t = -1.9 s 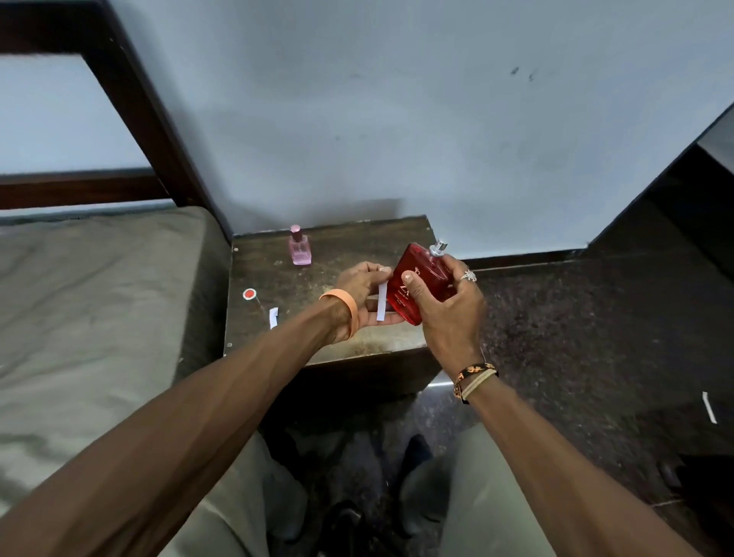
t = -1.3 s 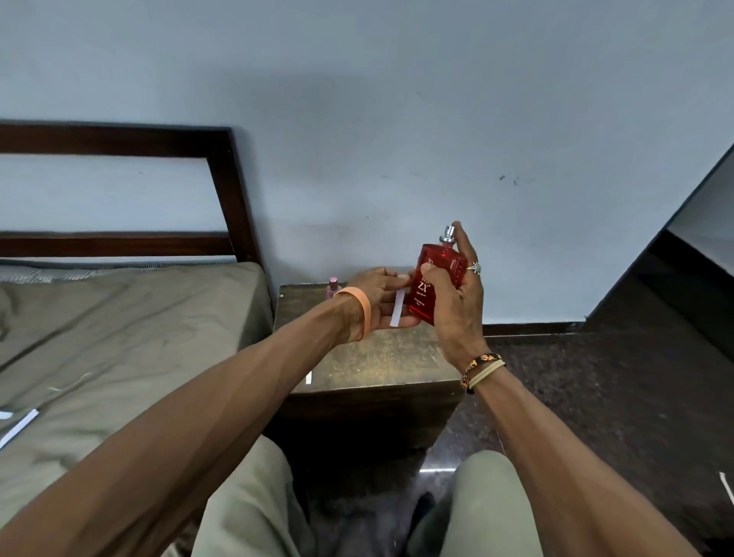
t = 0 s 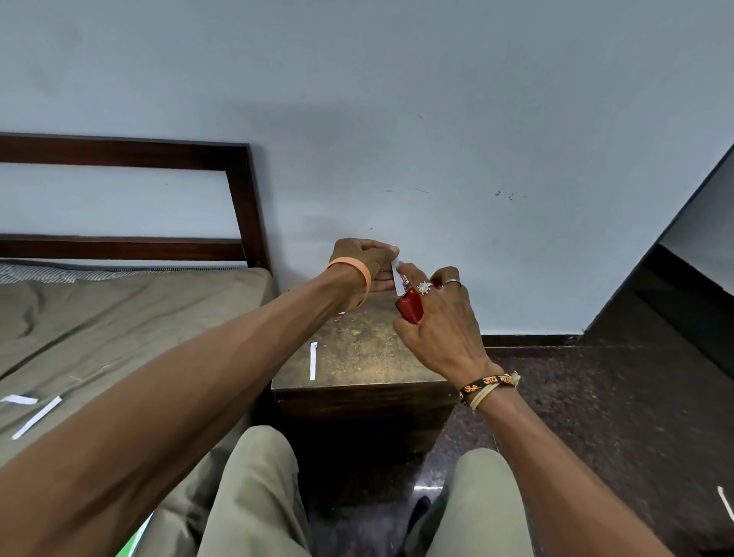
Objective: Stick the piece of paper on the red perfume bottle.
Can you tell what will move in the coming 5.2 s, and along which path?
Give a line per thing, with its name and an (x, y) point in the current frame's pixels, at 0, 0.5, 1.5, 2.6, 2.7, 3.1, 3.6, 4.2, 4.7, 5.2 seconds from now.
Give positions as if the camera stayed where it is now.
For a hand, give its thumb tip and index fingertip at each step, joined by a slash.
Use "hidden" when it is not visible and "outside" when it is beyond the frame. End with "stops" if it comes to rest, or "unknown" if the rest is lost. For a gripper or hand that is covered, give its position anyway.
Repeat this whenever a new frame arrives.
red perfume bottle: (411, 306) (412, 294) (406, 310) (403, 315) (401, 321) (420, 309) (416, 326) (421, 332) (443, 329) (441, 335)
white paper strip: (398, 277) (396, 280) (394, 281) (390, 282) (388, 283) (385, 313) (389, 347) (401, 345) (426, 338) (425, 341)
left hand: (398, 256)/(394, 255) (396, 261)/(390, 258) (393, 263)/(390, 263) (387, 264)/(385, 264) (386, 266)/(385, 266) (389, 292)/(388, 294) (395, 329)/(397, 334) (402, 330)/(406, 328) (427, 324)/(429, 323) (427, 327)/(429, 327)
right hand: (395, 314)/(403, 260) (398, 307)/(405, 251) (392, 320)/(400, 268) (390, 323)/(397, 281) (388, 329)/(393, 283) (399, 316)/(424, 273) (401, 328)/(418, 294) (419, 334)/(424, 310) (436, 332)/(441, 311) (433, 342)/(441, 319)

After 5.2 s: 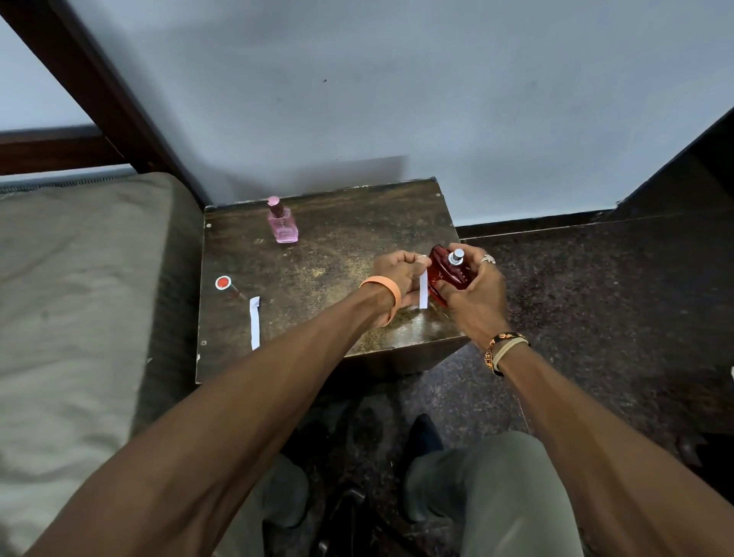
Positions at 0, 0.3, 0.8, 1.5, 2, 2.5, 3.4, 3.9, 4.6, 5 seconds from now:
red perfume bottle: (448, 273) (443, 276) (441, 286) stops
white paper strip: (423, 289) (408, 290) (332, 279) (176, 300) (198, 306) (206, 302) (438, 250) (444, 265) (439, 274) (434, 276)
silver bottle cap with red top: (227, 286) (227, 286) (227, 286) (227, 286) (226, 285) (227, 285) (462, 227) (463, 244) (458, 252) (457, 253)
left hand: (426, 265)/(430, 266) (410, 264)/(413, 265) (332, 252)/(332, 254) (166, 275)/(163, 276) (191, 283)/(190, 285) (197, 281)/(200, 280) (438, 217)/(442, 220) (447, 235)/(448, 237) (442, 245)/(443, 246) (435, 248)/(438, 247)
right hand: (435, 286)/(449, 249) (434, 291)/(444, 248) (413, 245)/(455, 202) (217, 278)/(220, 247) (227, 298)/(218, 266) (233, 292)/(221, 281) (459, 241)/(457, 209) (468, 259)/(461, 227) (463, 261)/(456, 233) (456, 266)/(457, 229)

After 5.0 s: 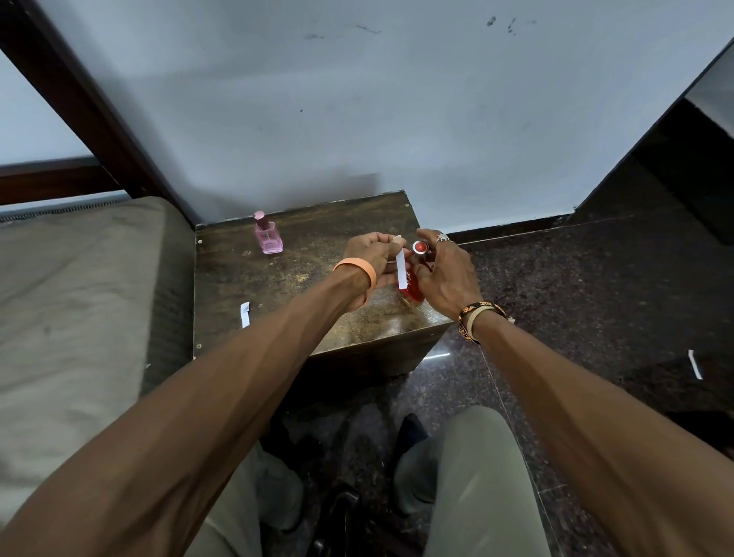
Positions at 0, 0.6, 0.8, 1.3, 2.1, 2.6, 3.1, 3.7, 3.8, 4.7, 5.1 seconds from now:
white paper strip: (401, 270) (360, 282) (331, 309) (266, 305) (311, 377) (315, 338) (357, 247) (334, 339) (322, 364) (298, 315) (321, 376)
left hand: (400, 246)/(402, 245) (370, 255)/(374, 254) (347, 283)/(335, 264) (194, 238)/(220, 266) (241, 272)/(236, 268) (241, 283)/(234, 268) (244, 277)/(232, 263) (248, 289)/(237, 276) (250, 291)/(239, 277) (243, 290)/(234, 277) (243, 296)/(233, 280)
right hand: (420, 261)/(419, 230) (367, 243)/(364, 249) (341, 262)/(342, 268) (297, 253)/(294, 281) (316, 331)/(330, 348) (326, 304)/(335, 329) (334, 284)/(333, 300) (336, 315)/(346, 337) (327, 321)/(341, 344) (303, 301)/(297, 320) (310, 310)/(322, 332)

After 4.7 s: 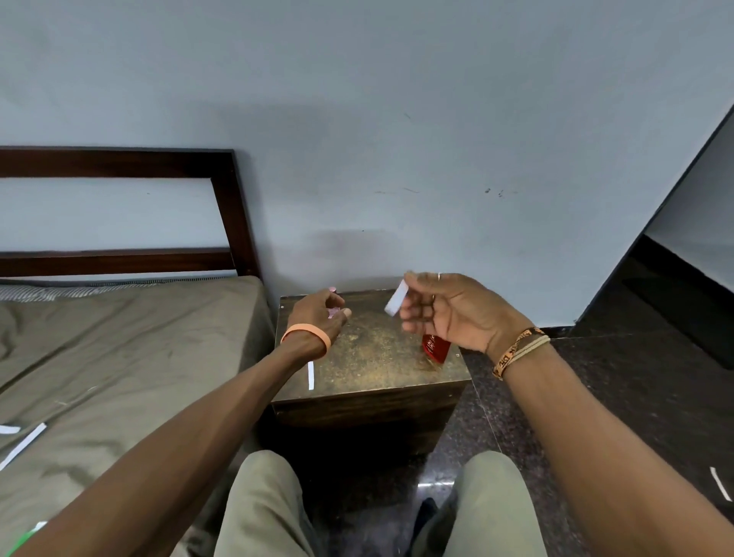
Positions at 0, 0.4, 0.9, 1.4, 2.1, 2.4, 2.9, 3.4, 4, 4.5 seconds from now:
white paper strip: (397, 297) (398, 338) (383, 303) (367, 343) (389, 309) (405, 292) (404, 311) (405, 318) stops
left hand: (348, 310)/(341, 305) (347, 313)/(341, 306) (350, 319)/(346, 316) (341, 325)/(337, 323) (365, 316)/(363, 314) (384, 302)/(382, 301) (395, 309)/(393, 306) (405, 319)/(403, 312) stops
right hand: (401, 290)/(395, 301) (397, 303)/(400, 316) (388, 300)/(388, 312) (376, 316)/(375, 329) (398, 291)/(397, 296) (412, 275)/(411, 282) (402, 297)/(404, 301) (402, 304)/(402, 307) stops

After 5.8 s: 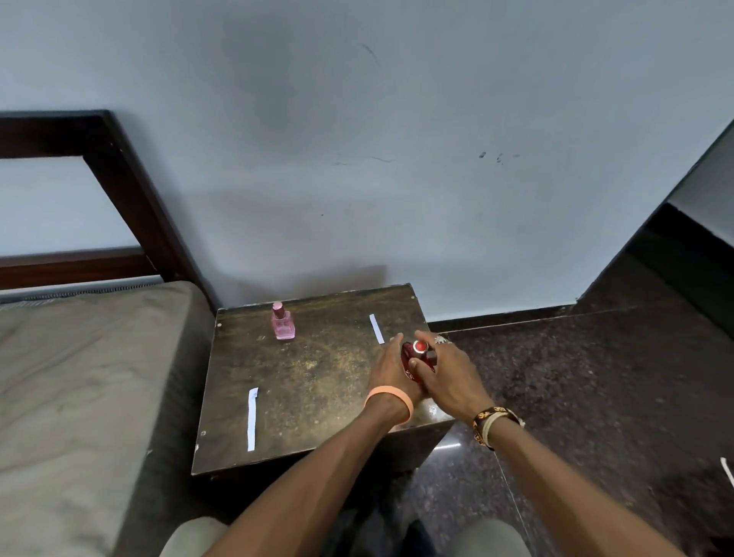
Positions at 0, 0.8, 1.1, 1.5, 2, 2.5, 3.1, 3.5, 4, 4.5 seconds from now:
red perfume bottle: (417, 359) (421, 368) (420, 369) (421, 371) (419, 371) (419, 370) (419, 370) (422, 371) stops
left hand: (430, 373)/(405, 339) (444, 394)/(431, 347) (443, 393)/(427, 351) (440, 391)/(427, 350) (441, 390)/(430, 353) (443, 384)/(430, 344) (441, 384)/(428, 347) (442, 387)/(428, 349) (434, 389)/(422, 349) (440, 390)/(422, 349)
right hand: (410, 359)/(414, 331) (417, 357)/(425, 351) (422, 364)/(412, 340) (413, 362)/(418, 348) (409, 358)/(424, 346) (409, 356)/(423, 357) (408, 345)/(431, 347) (410, 341)/(436, 351) (403, 345)/(425, 348) (405, 345)/(432, 349)

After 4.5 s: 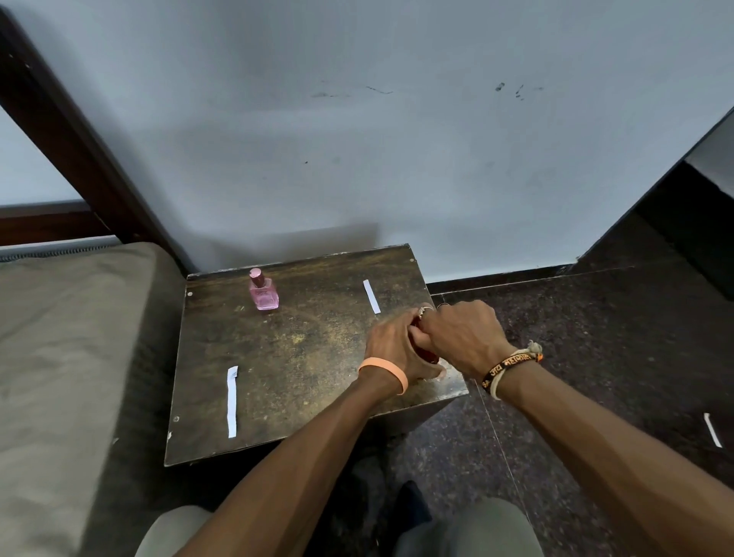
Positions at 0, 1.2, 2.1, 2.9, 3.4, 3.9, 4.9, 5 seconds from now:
red perfume bottle: (423, 349) (423, 351) (417, 349) (405, 339) (373, 263) (367, 265) (364, 271) (364, 271)
silver bottle cap with red top: hidden hidden (426, 333) (411, 323) (378, 242) (369, 240) stops
left hand: (447, 368)/(426, 322) (445, 367)/(428, 323) (412, 364)/(409, 317) (382, 349)/(390, 328) (353, 273)/(356, 256) (350, 269)/(350, 253) (315, 296)/(315, 284) (297, 311)/(298, 300)
right hand: (408, 319)/(439, 323) (410, 317)/(439, 324) (404, 350)/(421, 338) (412, 349)/(414, 318) (382, 270)/(387, 246) (377, 266)/(379, 246) (400, 291)/(407, 267) (386, 302)/(389, 280)

